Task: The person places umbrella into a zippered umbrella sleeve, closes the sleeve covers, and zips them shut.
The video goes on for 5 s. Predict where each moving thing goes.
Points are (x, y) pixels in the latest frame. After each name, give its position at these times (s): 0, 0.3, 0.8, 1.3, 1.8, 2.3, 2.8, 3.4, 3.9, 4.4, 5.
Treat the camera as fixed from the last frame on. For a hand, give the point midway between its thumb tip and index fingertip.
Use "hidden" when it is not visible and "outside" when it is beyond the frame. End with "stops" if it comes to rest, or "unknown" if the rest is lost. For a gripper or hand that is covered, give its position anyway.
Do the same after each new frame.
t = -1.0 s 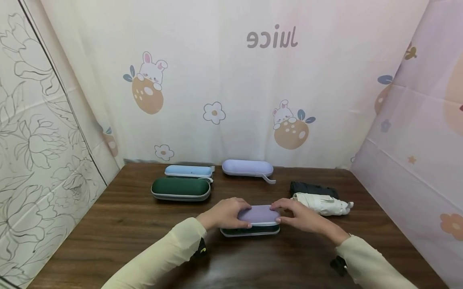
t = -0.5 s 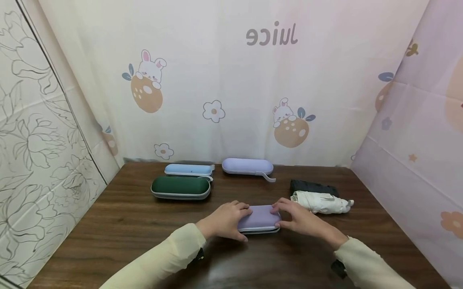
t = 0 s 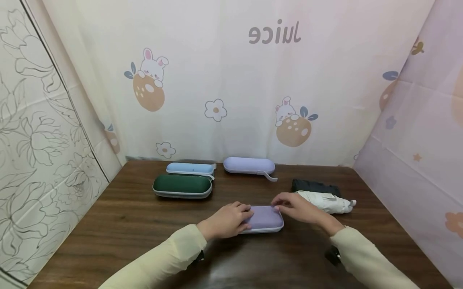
purple flat zippered case: (255, 219) (255, 220) (255, 220) (255, 220) (254, 220) (254, 220) (254, 219) (253, 220) (251, 228) stops
right hand: (280, 208) (273, 202) (272, 207) (281, 210) (281, 209) (286, 211) (292, 222) (292, 227) (276, 205) (274, 204) (275, 224)

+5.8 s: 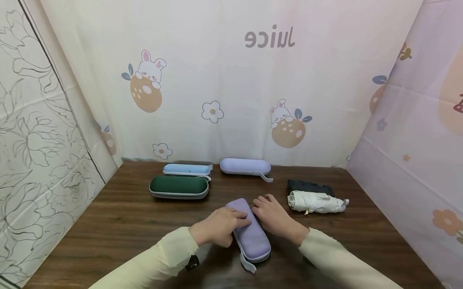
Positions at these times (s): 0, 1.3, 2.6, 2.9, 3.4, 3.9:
right hand: (263, 216) (275, 227) (283, 224) (284, 225) (287, 231) (286, 239)

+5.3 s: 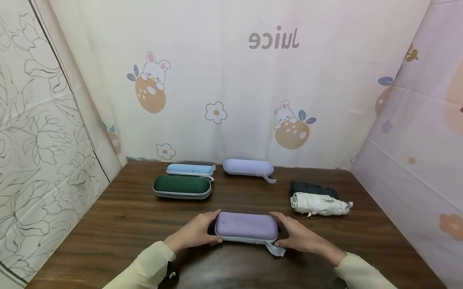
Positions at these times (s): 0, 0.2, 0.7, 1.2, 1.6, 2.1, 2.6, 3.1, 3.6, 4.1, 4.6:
purple flat zippered case: (246, 228) (246, 228) (248, 219) (250, 194) (251, 179) (251, 179) (250, 182) stops
left hand: (228, 225) (228, 225) (231, 218) (235, 193) (239, 182) (237, 180) (236, 180) (237, 183) (234, 176) (191, 185) (182, 187)
right hand: (279, 229) (278, 229) (279, 221) (280, 196) (280, 181) (277, 180) (277, 183) (278, 186) (282, 182) (306, 188) (326, 204)

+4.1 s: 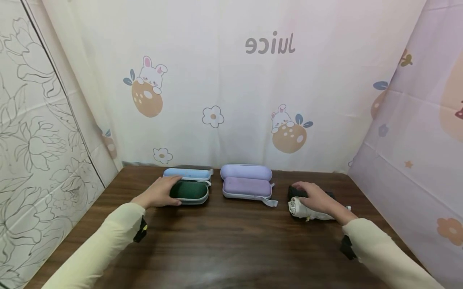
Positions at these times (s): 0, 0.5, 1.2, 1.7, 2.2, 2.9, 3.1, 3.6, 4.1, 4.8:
dark green zippered case: (179, 192) (180, 191) (181, 191) (188, 194) (215, 199) (246, 219) (248, 224) stops
white folded umbrella: (319, 209) (319, 209) (319, 209) (319, 209) (319, 209) (319, 209) (319, 209) (319, 208) (319, 210) (316, 224)
left hand: (188, 190) (179, 192) (180, 189) (187, 187) (213, 191) (248, 207) (250, 211) stops
right hand: (304, 192) (324, 208) (324, 209) (324, 209) (324, 210) (324, 210) (324, 210) (325, 209) (326, 211) (325, 225)

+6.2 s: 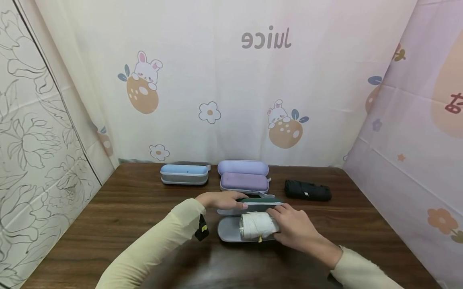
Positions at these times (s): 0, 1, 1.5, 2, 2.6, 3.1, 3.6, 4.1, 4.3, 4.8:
white folded umbrella: (271, 225) (255, 226) (255, 229) (255, 229) (255, 229) hidden hidden hidden hidden hidden
left hand: (256, 202) (256, 203) (256, 203) (258, 207) (260, 221) (258, 229) stops
right hand: (278, 225) (260, 226) (290, 209) (290, 217) (287, 217) (286, 223) (285, 231) (289, 217) (288, 216) (275, 220)

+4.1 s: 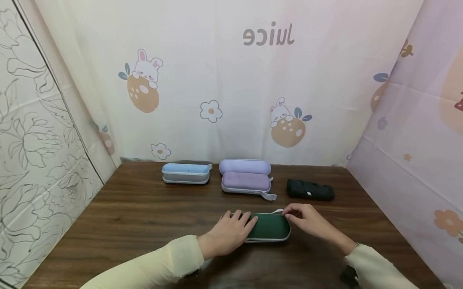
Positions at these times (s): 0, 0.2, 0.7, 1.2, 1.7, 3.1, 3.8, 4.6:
left hand: (260, 229) (260, 231) (259, 233) (247, 210) (255, 213) (238, 213) (223, 220) (223, 222)
right hand: (291, 218) (290, 217) (276, 221) (266, 228) (265, 228) (262, 226) (262, 228) (255, 229)

